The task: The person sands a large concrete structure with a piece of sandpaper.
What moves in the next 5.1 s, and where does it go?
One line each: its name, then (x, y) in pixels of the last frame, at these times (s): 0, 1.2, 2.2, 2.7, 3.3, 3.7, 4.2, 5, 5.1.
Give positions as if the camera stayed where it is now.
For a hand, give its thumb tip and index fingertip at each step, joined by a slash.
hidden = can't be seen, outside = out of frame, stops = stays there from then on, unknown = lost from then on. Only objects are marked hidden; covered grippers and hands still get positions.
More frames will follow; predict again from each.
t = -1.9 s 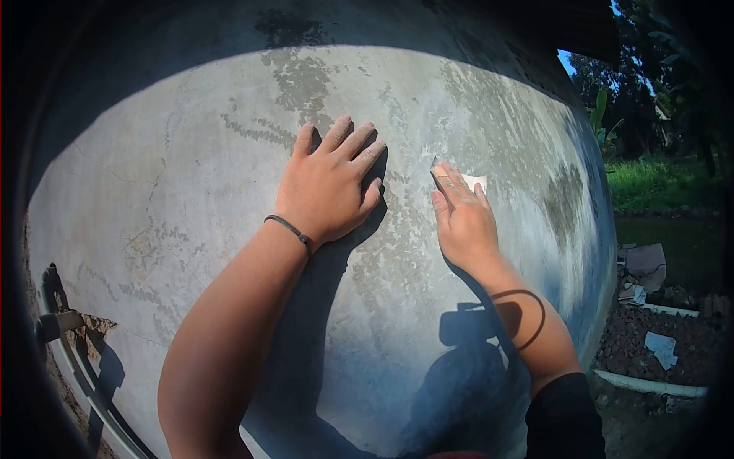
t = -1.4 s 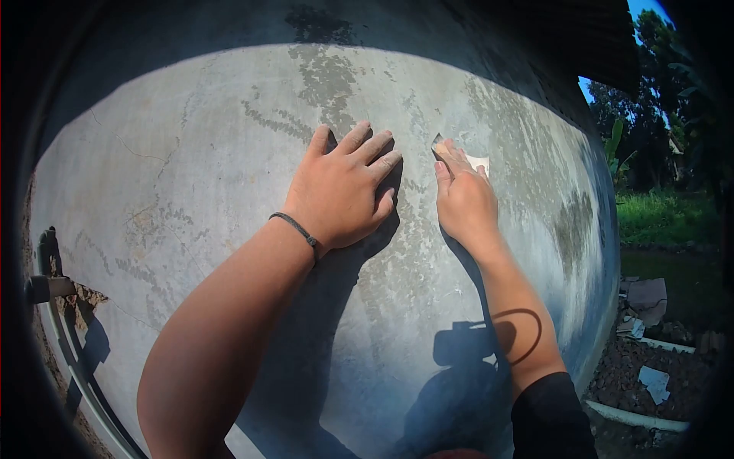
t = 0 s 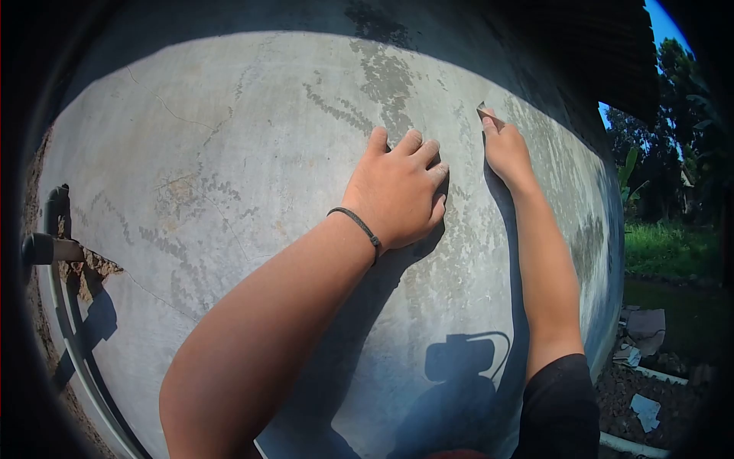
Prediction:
folded piece of sandpaper: (489, 115) (495, 135) (484, 89) (487, 80) (480, 90) (486, 88) (500, 112) (475, 113) (476, 130)
left hand: (433, 198)/(438, 165) (413, 202)/(437, 169) (426, 191)/(441, 161) (432, 184)/(444, 153) (437, 166)/(449, 134) (435, 163)/(447, 131) (433, 169)/(447, 135) (383, 182)/(415, 145) (373, 181)/(409, 142)
right hand: (487, 116)/(486, 110) (480, 134)/(477, 120) (481, 93)/(478, 91) (470, 70)/(469, 64) (477, 95)/(470, 87) (471, 84)/(465, 76) (489, 114)/(482, 100) (463, 122)/(452, 106) (466, 135)/(455, 118)

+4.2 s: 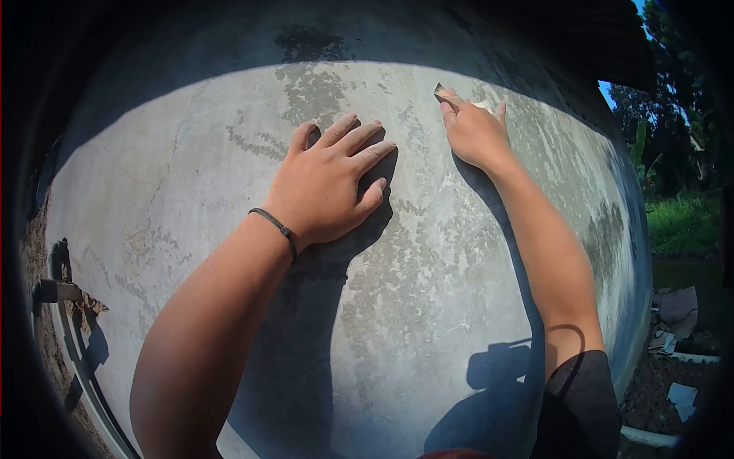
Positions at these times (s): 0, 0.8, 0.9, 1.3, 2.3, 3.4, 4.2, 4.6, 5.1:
folded piece of sandpaper: (463, 103) (422, 111) (427, 130) (440, 144) (443, 201) (404, 95) (498, 409) (435, 416) (372, 387)
left hand: (372, 186)/(386, 144) (310, 212)/(340, 164) (299, 213)/(330, 163) (274, 219)/(304, 169) (297, 217)/(312, 167) (274, 210)/(283, 161) (302, 235)/(310, 191) (309, 320)/(327, 276) (278, 284)/(287, 237)
right hand: (448, 108)/(442, 95) (408, 124)/(398, 108) (412, 139)/(403, 121) (427, 162)/(414, 141) (426, 222)/(417, 193) (394, 109)/(394, 94) (489, 423)/(489, 397) (418, 440)/(425, 406) (344, 404)/(356, 364)

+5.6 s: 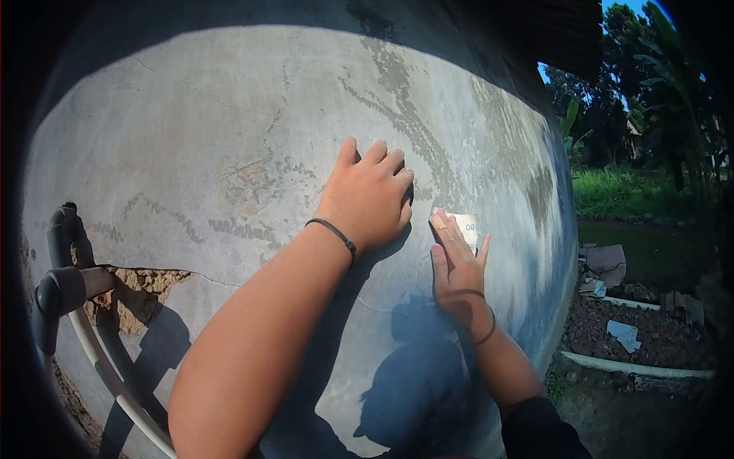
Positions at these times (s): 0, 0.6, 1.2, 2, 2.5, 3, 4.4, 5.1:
folded piece of sandpaper: (455, 231) (442, 98) (450, 124) (442, 104) (448, 132) (454, 136) (439, 126) (414, 57)
left hand: (399, 200)/(400, 174) (351, 172)/(370, 136) (363, 147)/(373, 113) (394, 130)/(400, 97) (380, 127)/(391, 99) (377, 131)/(388, 102) (381, 136)/(389, 111) (368, 140)/(383, 110)
right hand: (435, 247)/(434, 216) (437, 108)/(430, 97) (440, 132)/(431, 115) (432, 115)/(422, 97) (440, 137)/(428, 117) (445, 149)/(434, 130) (428, 129)/(416, 110) (406, 62)/(397, 54)

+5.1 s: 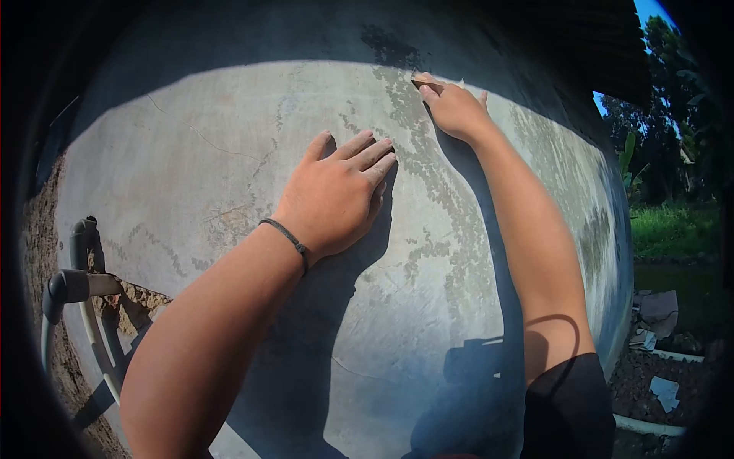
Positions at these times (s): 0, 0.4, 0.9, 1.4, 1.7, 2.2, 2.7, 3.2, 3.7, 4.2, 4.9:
folded piece of sandpaper: (438, 86) (444, 110) (457, 136) (509, 369) (479, 346) (427, 217) (425, 143) (416, 120) (429, 137) (406, 92) (436, 254)
left hand: (369, 185)/(388, 150) (375, 192)/(394, 157) (368, 201)/(390, 161) (371, 214)/(390, 181) (331, 252)/(347, 215) (263, 229)/(278, 184) (263, 236)/(273, 190) unknown
right hand: (427, 91)/(421, 84) (435, 114)/(427, 105) (445, 151)/(435, 133) (492, 388)/(493, 362) (454, 374)/(458, 340) (404, 244)/(400, 207) (405, 166)/(401, 141) (398, 135)/(394, 116) (412, 161)/(405, 137) (391, 106)/(384, 91) (419, 272)/(403, 239)

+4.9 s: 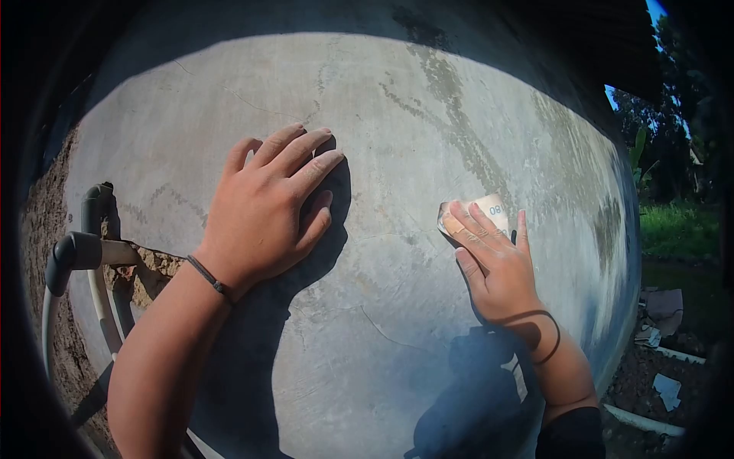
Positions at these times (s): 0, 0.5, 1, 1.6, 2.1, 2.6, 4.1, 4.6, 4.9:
folded piece of sandpaper: (474, 220) (464, 194) (460, 197) (416, 63) (416, 95) (406, 47) (453, 453) (442, 448) (429, 431)
left hand: (308, 201)/(335, 153) (311, 207)/(338, 162) (307, 217)/(329, 163) (286, 228)/(304, 172) (286, 231)/(300, 179) (284, 226)/(292, 178) (285, 296)/(298, 239) stops
right hand: (457, 238)/(441, 206) (445, 219)/(433, 186) (445, 225)/(434, 193) (400, 70)/(400, 58) (404, 115)/(400, 95) (392, 55)/(394, 49) outside/(439, 436) outside/(437, 436) (404, 445)/(418, 409)

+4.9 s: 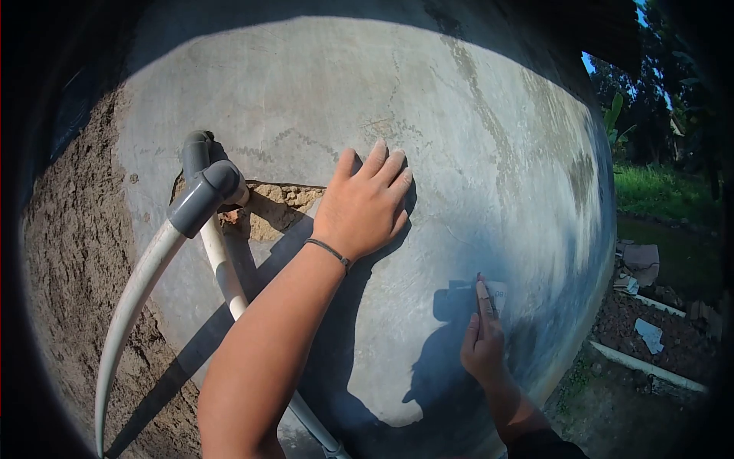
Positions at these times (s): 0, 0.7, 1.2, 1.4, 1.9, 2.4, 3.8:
folded piece of sandpaper: (491, 298) (477, 282) (439, 383) (415, 418) (406, 452) (432, 449) (607, 237)
left hand: (397, 209)/(405, 170) (397, 208)/(405, 173) (407, 421)/(398, 397) (417, 447)/(403, 425) outside/(414, 438) (449, 449)/(442, 433) (610, 241)/(607, 234)
right hand: (475, 316)/(481, 282) (458, 303)/(460, 273) (451, 390)/(443, 370) (434, 409)/(422, 399) (423, 438)/(407, 438) (451, 445)/(441, 444) (640, 228)/(638, 224)

